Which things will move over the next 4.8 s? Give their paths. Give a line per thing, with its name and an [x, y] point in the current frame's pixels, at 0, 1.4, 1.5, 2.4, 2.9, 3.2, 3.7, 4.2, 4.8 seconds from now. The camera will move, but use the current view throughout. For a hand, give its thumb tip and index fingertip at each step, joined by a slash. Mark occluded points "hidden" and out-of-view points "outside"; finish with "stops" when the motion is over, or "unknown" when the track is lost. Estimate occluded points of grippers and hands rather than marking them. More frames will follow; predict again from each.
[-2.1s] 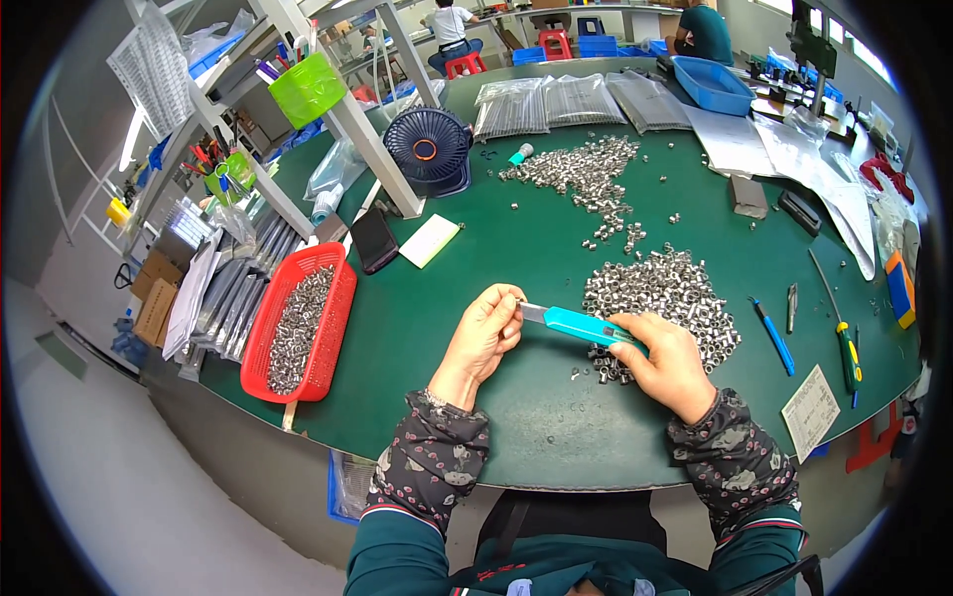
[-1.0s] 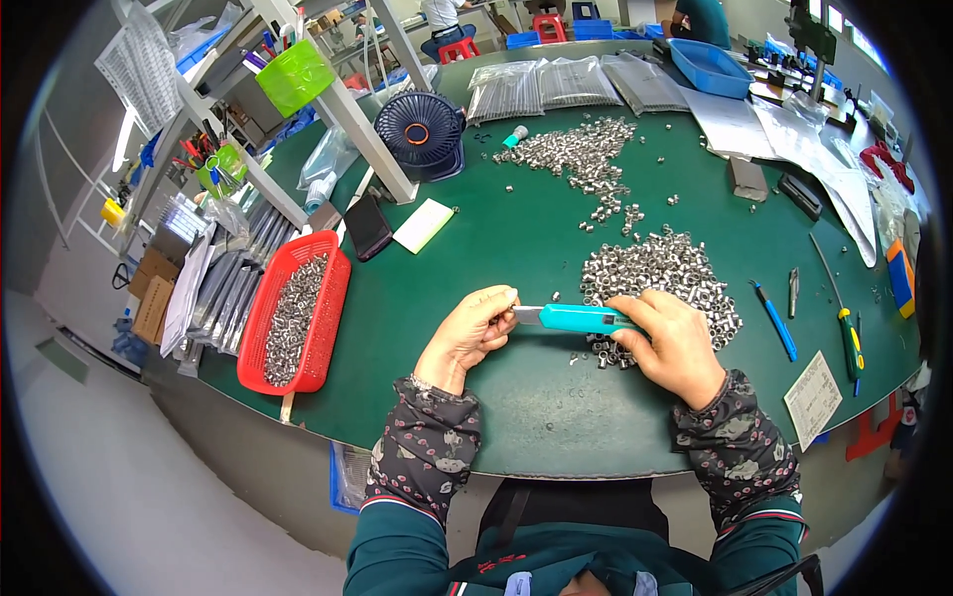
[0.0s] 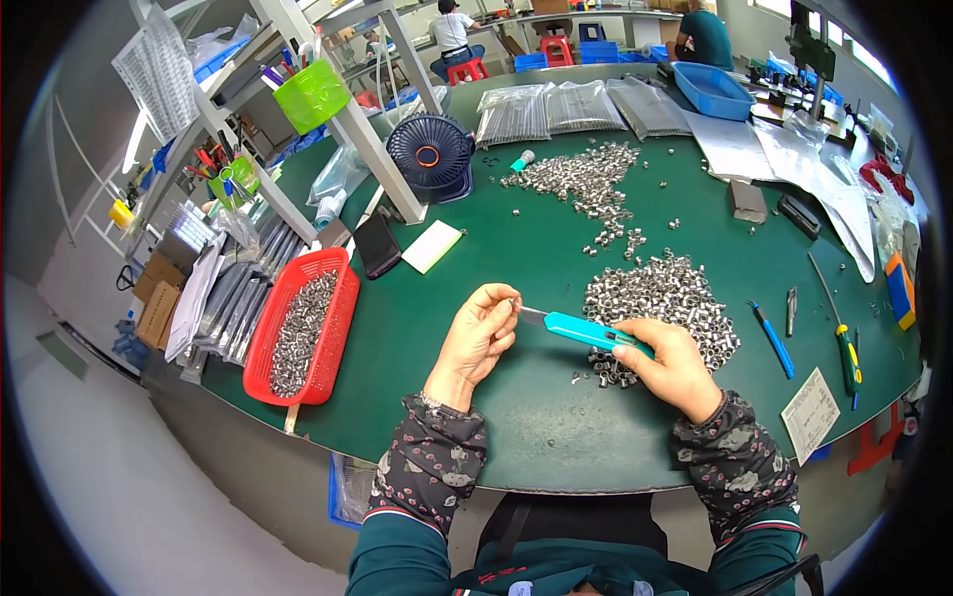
teal utility knife: [587, 331] [583, 354] [581, 332] [581, 332] [586, 326] [584, 332] [601, 300] [599, 310] [588, 328]
small metal ferrule: [558, 316] [558, 316] [558, 316] [558, 316] [558, 316] [558, 316] [558, 316] [533, 302] [520, 302]
left hand: [505, 302]/[513, 296] [494, 291]/[505, 288] [494, 293]/[508, 287] [509, 302]/[521, 306] [506, 299]/[514, 291] [512, 303]/[519, 295] [525, 303]/[530, 305] [531, 303]/[533, 304] [511, 300]/[522, 297]
right hand: [616, 351]/[616, 330] [611, 371]/[611, 341] [613, 359]/[619, 329] [609, 357]/[614, 335] [614, 350]/[621, 327] [612, 355]/[618, 334] [630, 330]/[638, 306] [626, 337]/[635, 312] [615, 351]/[623, 331]

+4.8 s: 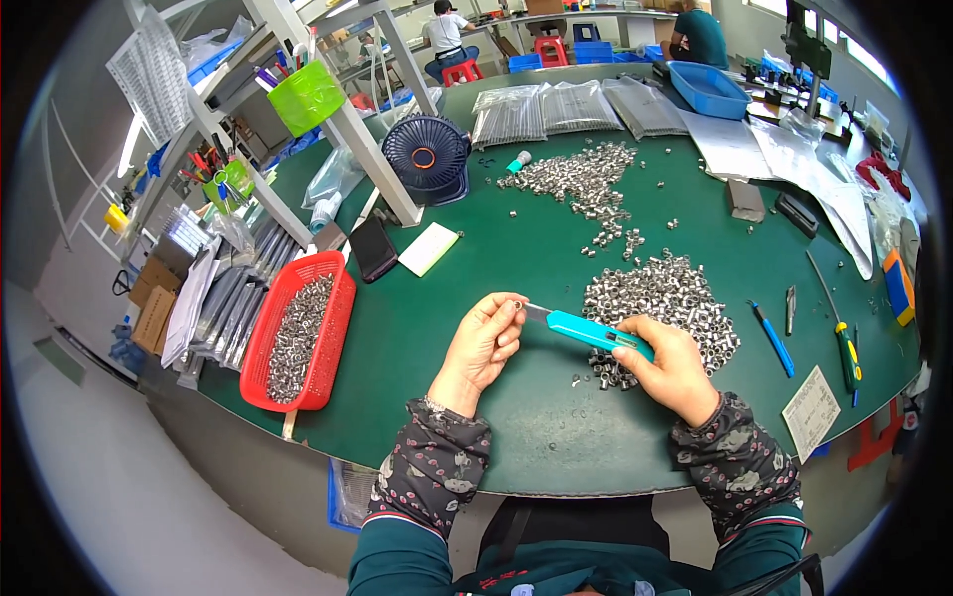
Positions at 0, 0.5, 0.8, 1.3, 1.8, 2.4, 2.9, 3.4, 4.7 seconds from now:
teal utility knife: [588, 331] [588, 332] [587, 334] [586, 337] [595, 319] [586, 333] [589, 330] [586, 331] [601, 302]
left hand: [510, 304]/[521, 300] [504, 300]/[522, 295] [510, 303]/[524, 296] [511, 306]/[520, 298] [506, 301]/[519, 295] [512, 306]/[520, 298] [508, 303]/[518, 296] [514, 303]/[518, 297] [579, 345]/[579, 334]
right hand: [616, 353]/[623, 333] [614, 354]/[622, 335] [614, 355]/[621, 337] [613, 359]/[619, 339] [622, 343]/[630, 320] [614, 354]/[620, 335] [616, 350]/[624, 331] [615, 354]/[622, 331] [629, 331]/[634, 307]

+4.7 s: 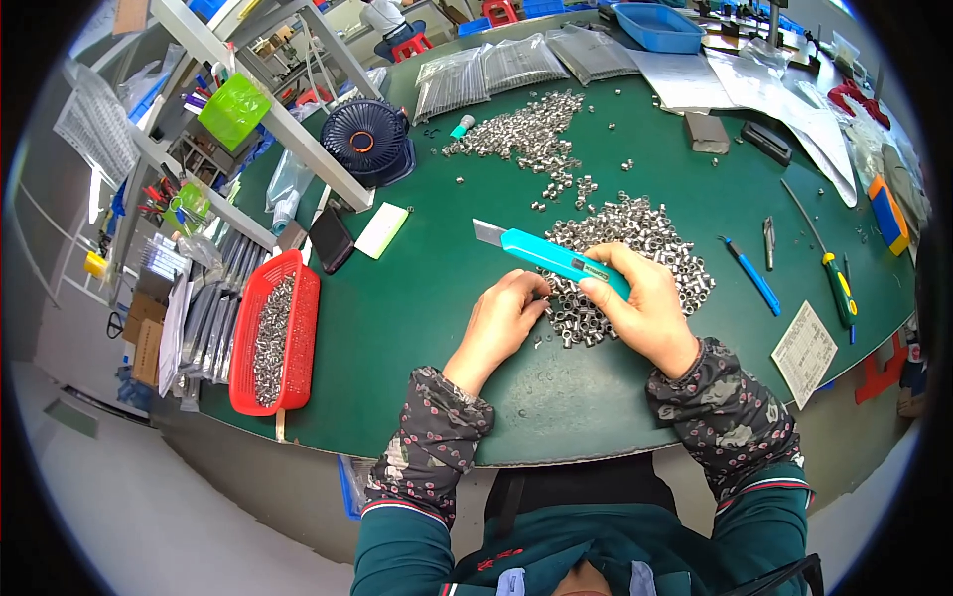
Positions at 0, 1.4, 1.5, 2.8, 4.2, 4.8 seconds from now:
teal utility knife: [551, 258] [544, 295] [543, 295] [542, 289] [552, 259] [547, 283]
small metal ferrule: [545, 299] [474, 282] [474, 282] [474, 273] hidden hidden
small metal ferrule: hidden hidden hidden hidden [550, 313] [474, 268]
left hand: [544, 304]/[542, 293] [461, 269]/[476, 275] [461, 269]/[476, 275] [465, 272]/[475, 270] [543, 319]/[554, 304] [465, 276]/[467, 266]
right hand: [584, 285]/[589, 258] [576, 313]/[581, 288] [576, 313]/[581, 288] [576, 309]/[581, 281] [583, 286]/[590, 259] [578, 307]/[583, 283]

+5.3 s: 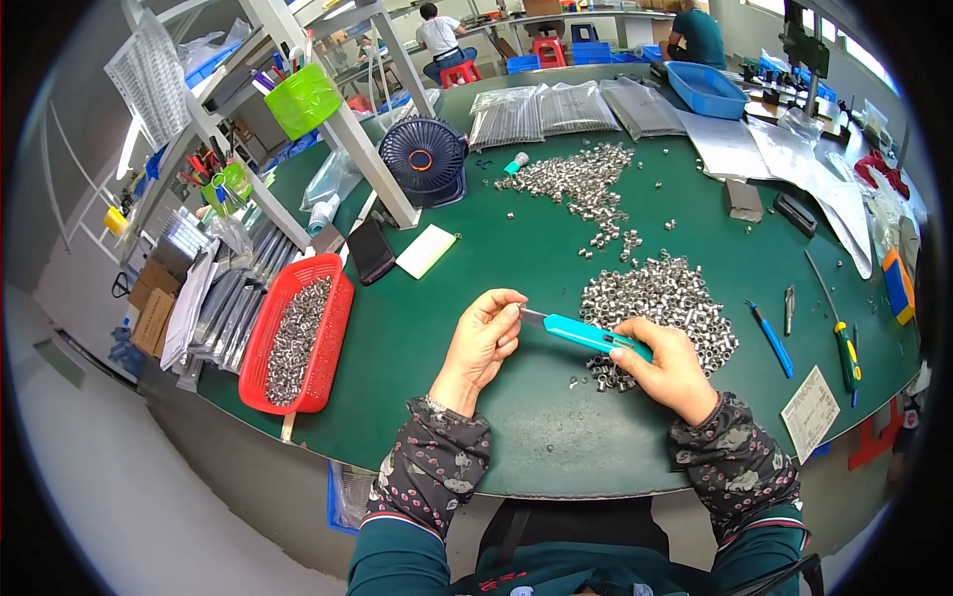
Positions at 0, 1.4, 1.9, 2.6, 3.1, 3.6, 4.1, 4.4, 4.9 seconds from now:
teal utility knife: [585, 334] [583, 338] [583, 342] [584, 337] [585, 335] [586, 332] [586, 308] [594, 310] [588, 327]
small metal ferrule: [521, 307] [516, 319] [514, 330] [519, 335] [515, 308] [518, 311] [499, 298] [501, 296] [514, 301]
left hand: [515, 306]/[522, 298] [507, 299]/[514, 322] [513, 309]/[511, 334] [518, 319]/[518, 337] [504, 307]/[512, 298] [509, 310]/[517, 305] [489, 294]/[503, 291] [495, 296]/[504, 288] [508, 305]/[511, 294]
right hand: [612, 356]/[617, 338] [612, 358]/[619, 333] [618, 357]/[623, 334] [630, 351]/[632, 324] [613, 355]/[618, 340] [614, 353]/[622, 334] [640, 338]/[634, 313] [632, 345]/[634, 314] [619, 352]/[619, 329]

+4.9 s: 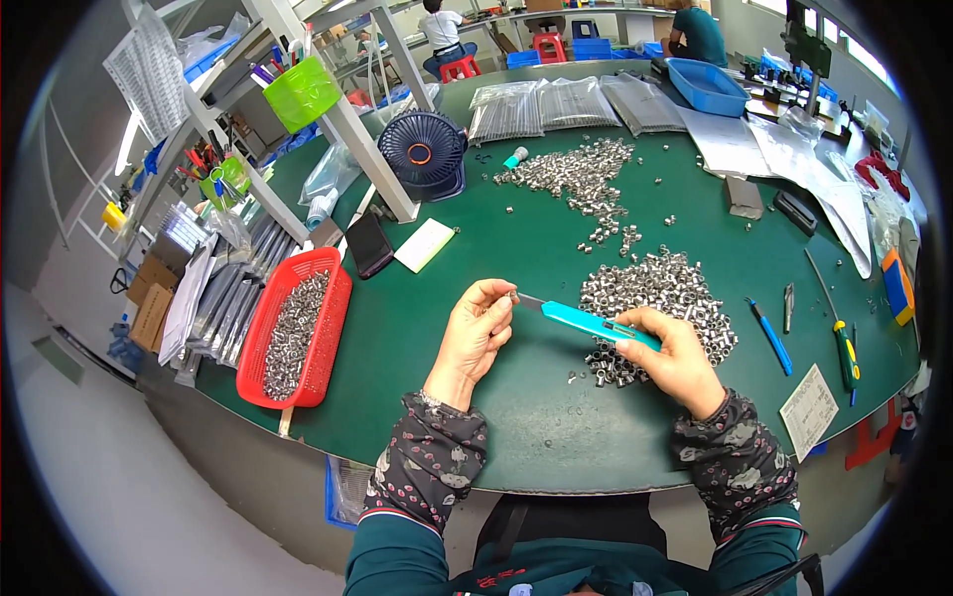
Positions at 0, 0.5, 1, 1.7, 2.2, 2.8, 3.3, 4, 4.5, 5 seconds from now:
teal utility knife: [587, 322] [587, 325] [585, 324] [582, 330] [583, 333] [591, 315] [580, 332] [607, 287] [603, 293] [582, 325]
small metal ferrule: hidden hidden hidden hidden hidden hidden hidden hidden [584, 355] [510, 295]
left hand: [507, 299]/[509, 287] [515, 304]/[519, 295] [507, 299]/[514, 291] [514, 303]/[515, 294] [511, 300]/[512, 290] [496, 292]/[507, 293] [496, 290]/[507, 299] [497, 293]/[510, 306] [581, 361]/[581, 348] [500, 295]/[507, 290]
right hand: [618, 347]/[618, 324] [619, 348]/[622, 322] [616, 348]/[621, 325] [612, 356]/[618, 335] [610, 356]/[613, 337] [620, 343]/[628, 316] [611, 354]/[615, 336] [638, 323]/[648, 296] [630, 328]/[641, 298] [613, 354]/[618, 327]

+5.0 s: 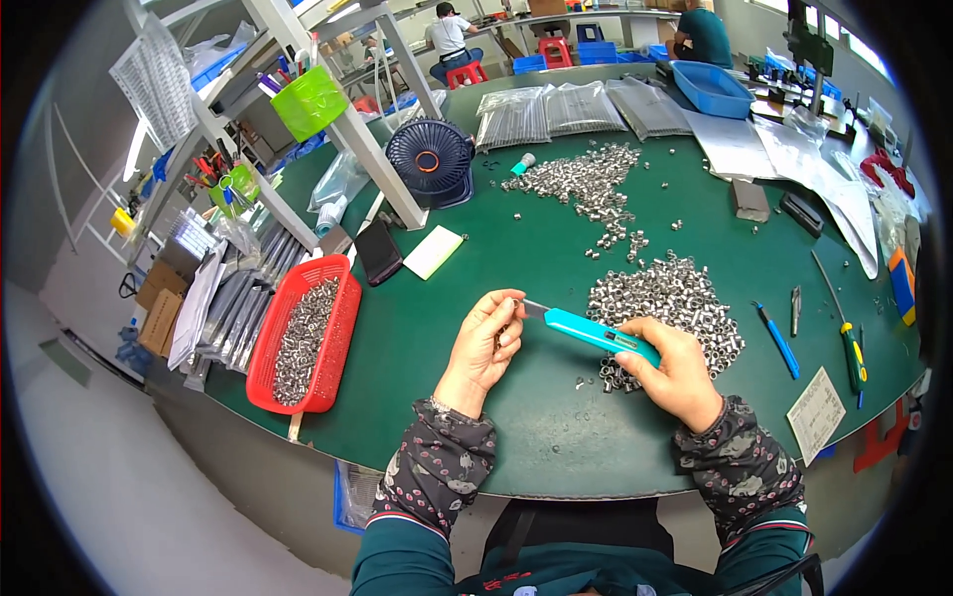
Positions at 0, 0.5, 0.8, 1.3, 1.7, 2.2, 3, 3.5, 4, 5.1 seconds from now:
teal utility knife: [590, 331] [594, 323] [592, 329] [589, 334] [601, 315] [596, 322] [623, 292] [659, 250] [646, 250] [590, 331]
small metal ferrule: [518, 301] [522, 303] [522, 303] [520, 303] [508, 301] [513, 300] [461, 313] hidden hidden hidden
small metal ferrule: hidden hidden hidden hidden hidden hidden hidden hidden [594, 355] [522, 306]
left hand: [508, 301]/[515, 297] [512, 300]/[526, 300] [510, 302]/[518, 292] [509, 300]/[520, 297] [497, 293]/[513, 300] [504, 296]/[520, 291] [450, 288]/[460, 289] [295, 329]/[297, 329] [584, 370]/[583, 346] [513, 304]/[521, 299]
right hand: [620, 359]/[626, 332] [621, 354]/[626, 330] [622, 354]/[627, 330] [619, 360]/[623, 336] [628, 347]/[635, 320] [625, 351]/[632, 325] [648, 329]/[654, 305] [677, 288]/[682, 269] [665, 288]/[672, 269] [622, 353]/[622, 334]

